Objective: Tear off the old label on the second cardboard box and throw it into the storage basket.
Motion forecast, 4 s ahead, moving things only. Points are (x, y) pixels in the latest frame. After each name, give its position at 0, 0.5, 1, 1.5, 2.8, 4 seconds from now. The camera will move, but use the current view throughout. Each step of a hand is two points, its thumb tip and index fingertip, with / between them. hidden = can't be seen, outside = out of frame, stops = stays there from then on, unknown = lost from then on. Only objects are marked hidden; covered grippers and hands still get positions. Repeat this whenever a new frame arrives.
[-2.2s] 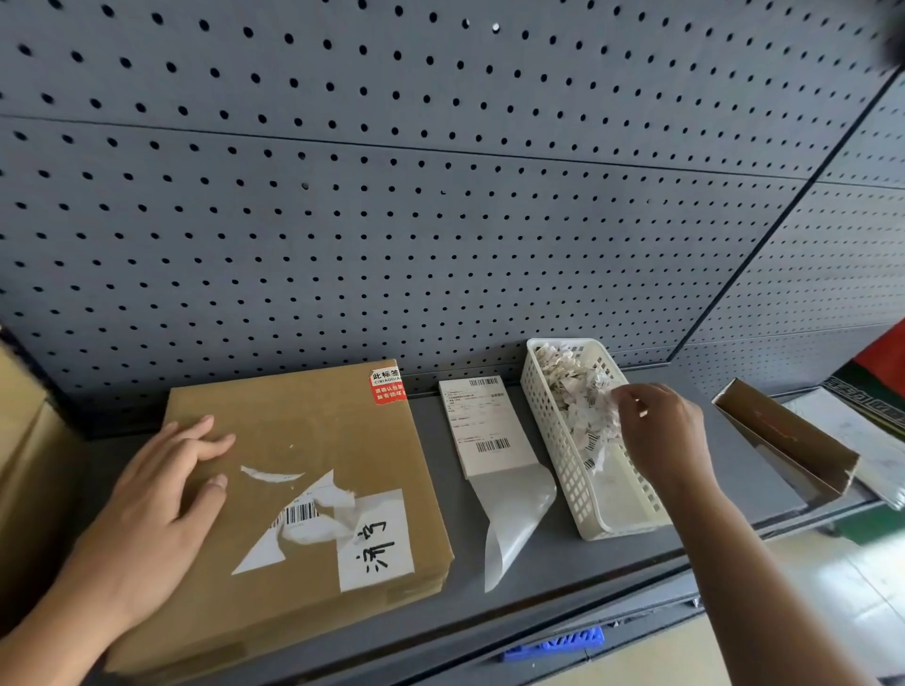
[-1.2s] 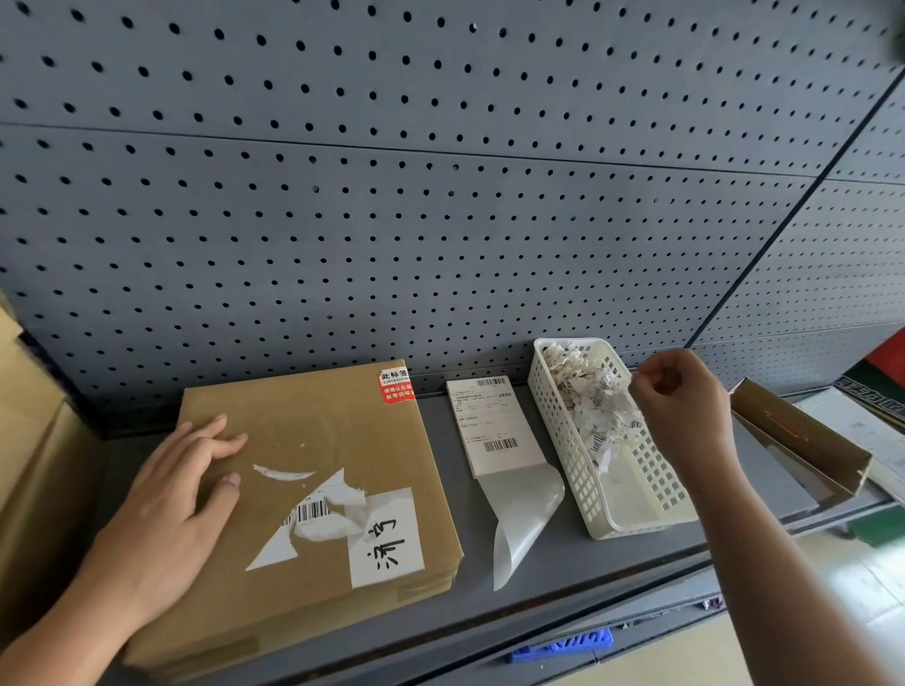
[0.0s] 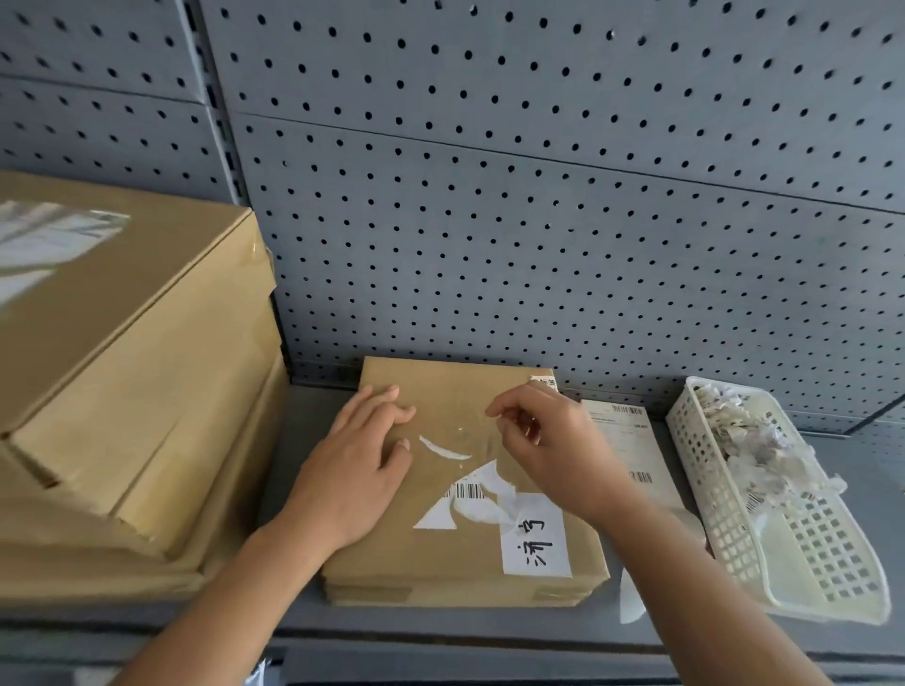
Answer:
right hand: (510, 422)/(492, 418) (458, 426)/(432, 432) (449, 424)/(429, 433) (437, 424)/(413, 424) (443, 430)/(429, 439) (446, 430)/(441, 438)

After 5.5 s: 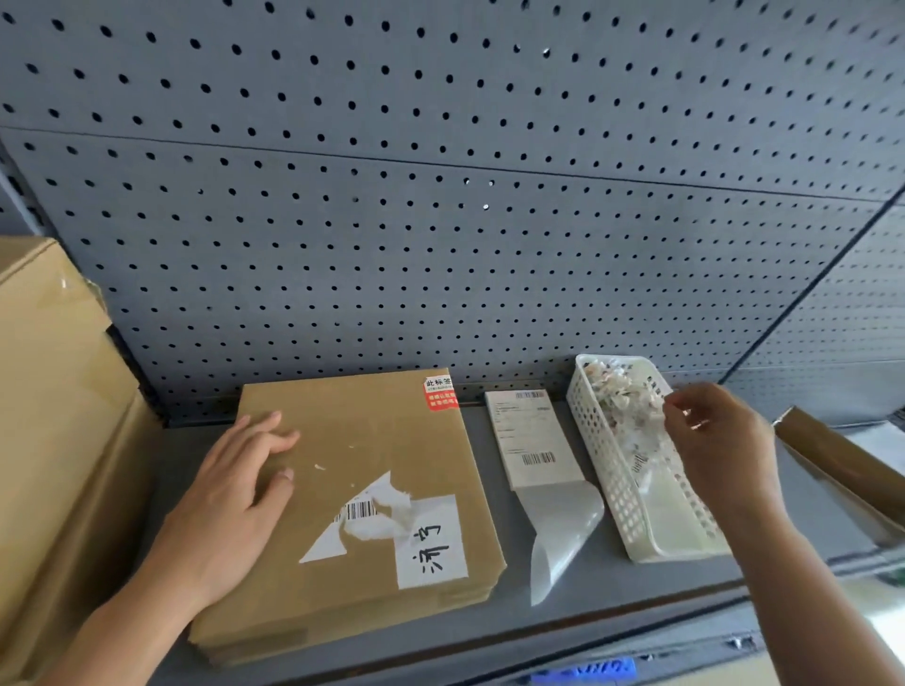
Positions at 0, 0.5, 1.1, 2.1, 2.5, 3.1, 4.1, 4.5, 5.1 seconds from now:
right hand: (671, 411)/(667, 407) (669, 427)/(664, 426) (651, 401)/(637, 391) (388, 461)/(370, 463) (318, 539)/(319, 518) (310, 545)/(319, 520) (328, 527)/(328, 521) (300, 552)/(310, 537) (323, 553)/(327, 550)

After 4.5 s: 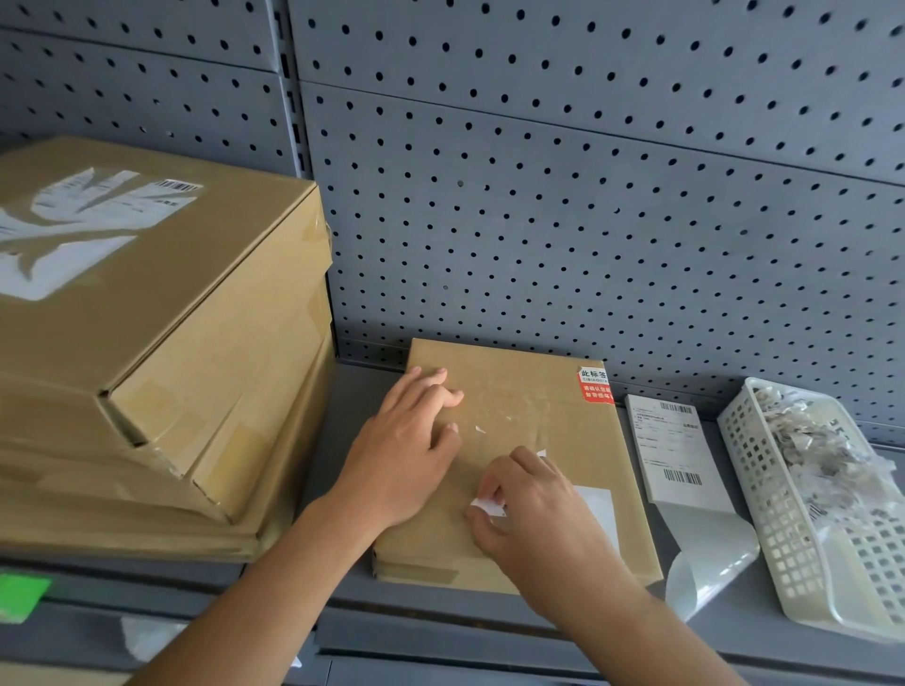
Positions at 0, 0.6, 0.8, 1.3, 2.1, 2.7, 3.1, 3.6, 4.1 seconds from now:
triangular white label scrap: (489, 506) (486, 502) (485, 501) (482, 498) (515, 476) (574, 442) (633, 421) (722, 421) hidden
left hand: (449, 419)/(462, 394) (449, 420)/(463, 394) (448, 421)/(464, 395) (451, 420)/(465, 393) (453, 420)/(464, 393) (453, 420)/(464, 393) (453, 420)/(465, 394) (453, 421)/(467, 395) (462, 427)/(477, 405)
right hand: (465, 503)/(473, 492) (480, 509)/(491, 508) (480, 547)/(484, 530) (499, 480)/(499, 488) (530, 454)/(533, 470) (601, 429)/(599, 440) (662, 413)/(656, 418) (739, 419)/(740, 418) outside/(900, 449)

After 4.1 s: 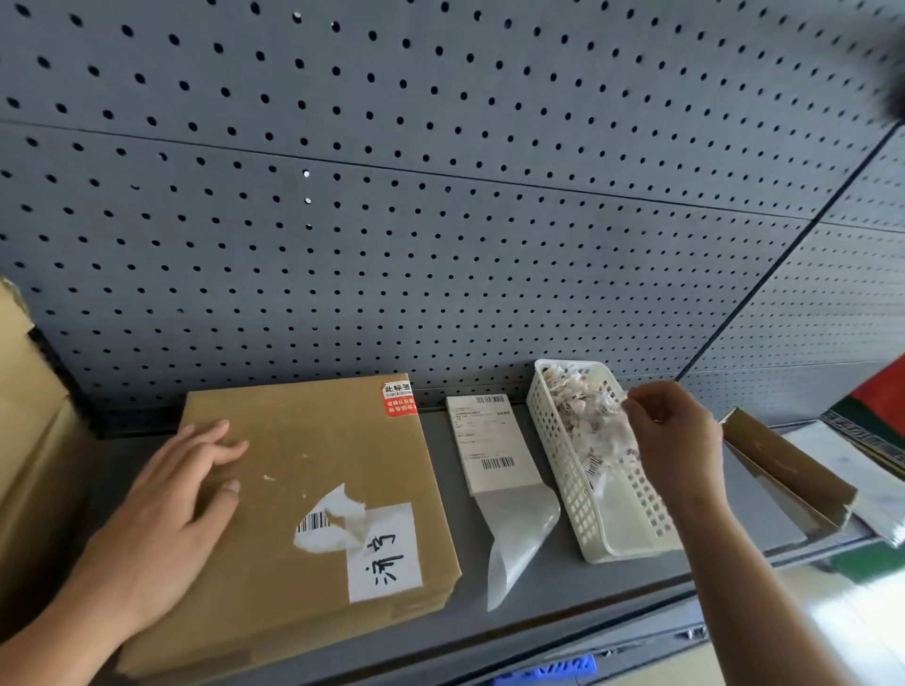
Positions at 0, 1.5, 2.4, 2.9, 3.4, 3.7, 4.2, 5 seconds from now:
right hand: (632, 404)/(627, 399) (513, 382)/(498, 379) (369, 478)/(350, 492) (366, 480)/(346, 492) (367, 485)/(343, 500) (345, 497)/(342, 496) (358, 479)/(346, 490) (342, 504)/(339, 515)

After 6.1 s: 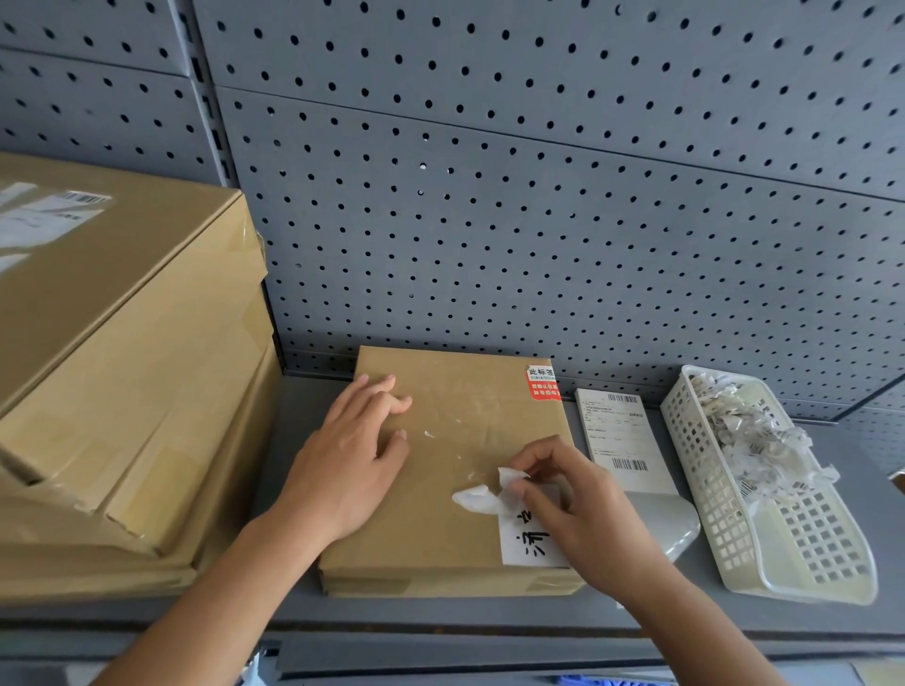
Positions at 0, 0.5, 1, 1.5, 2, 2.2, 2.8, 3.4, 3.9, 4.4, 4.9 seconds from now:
torn white barcode label remnant: (491, 498) (485, 501) (484, 496) (476, 497) (499, 495) (556, 457) (595, 445) (795, 452) (806, 450) hidden hidden
left hand: (402, 427)/(411, 399) (402, 427)/(413, 400) (402, 425)/(413, 397) (402, 426)/(413, 397) (403, 426)/(413, 398) (402, 427)/(413, 401) (402, 428)/(415, 400) (412, 433)/(426, 407) (412, 434)/(428, 413) stops
right hand: (514, 484)/(517, 476) (549, 448)/(552, 451) (470, 501)/(492, 485) (478, 490)/(482, 484) (507, 488)/(513, 480) (559, 451)/(550, 440) (634, 437)/(602, 440) (795, 441)/(798, 443) (782, 443)/(781, 442) (811, 423)/(802, 424) (663, 492)/(653, 466)

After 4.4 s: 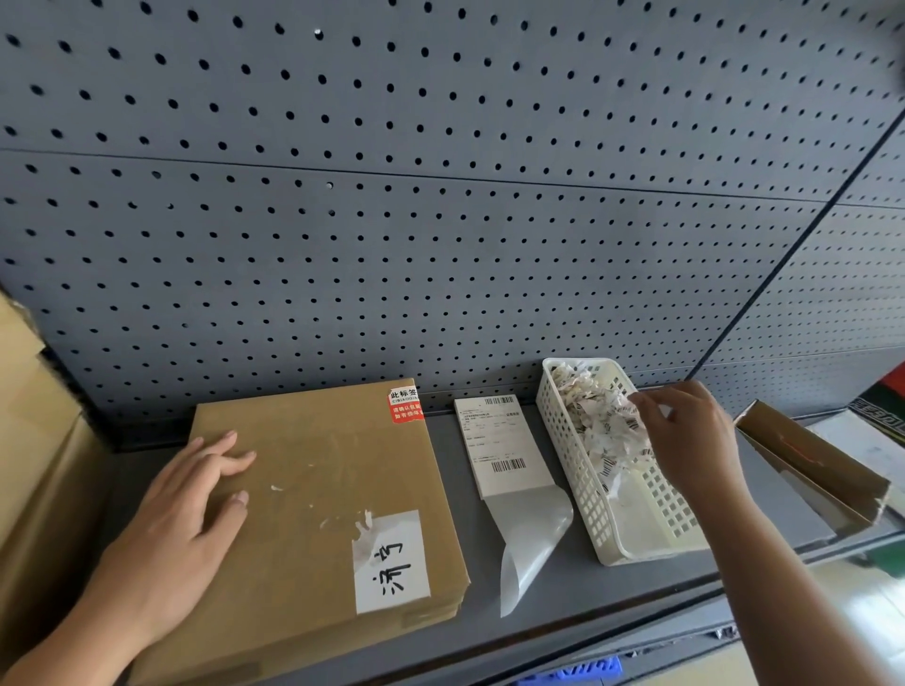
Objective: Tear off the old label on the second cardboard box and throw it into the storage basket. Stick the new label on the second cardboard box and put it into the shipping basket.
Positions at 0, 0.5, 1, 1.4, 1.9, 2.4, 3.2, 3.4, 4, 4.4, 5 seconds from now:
white printed shipping label: (502, 443) (502, 443) (503, 442) (526, 419) (549, 425) (540, 418) (533, 416) (547, 413) (552, 419) (591, 439) (637, 385)
translucent label backing strip: (530, 535) (530, 535) (530, 571) (548, 551) (546, 592) (560, 561) (561, 537) (576, 526) (584, 551) (585, 557) (574, 547)
left hand: (246, 495)/(265, 467) (247, 497)/(259, 470) (326, 482)/(337, 469) (493, 448)/(492, 479) (530, 463)/(545, 486) (536, 475)/(552, 487) (536, 491)/(535, 520) (527, 498)/(527, 524) (551, 467)/(549, 481) (542, 496)/(530, 511) (526, 541)/(520, 533)
right hand: (639, 395)/(635, 397) (520, 491)/(511, 467) (520, 496)/(507, 490) (537, 484)/(525, 471) (552, 503)/(531, 494) (552, 484)/(548, 480) (557, 472)/(554, 472) (590, 442)/(586, 443) (581, 459)/(576, 463) (639, 401)/(634, 422) (681, 333)/(685, 344)

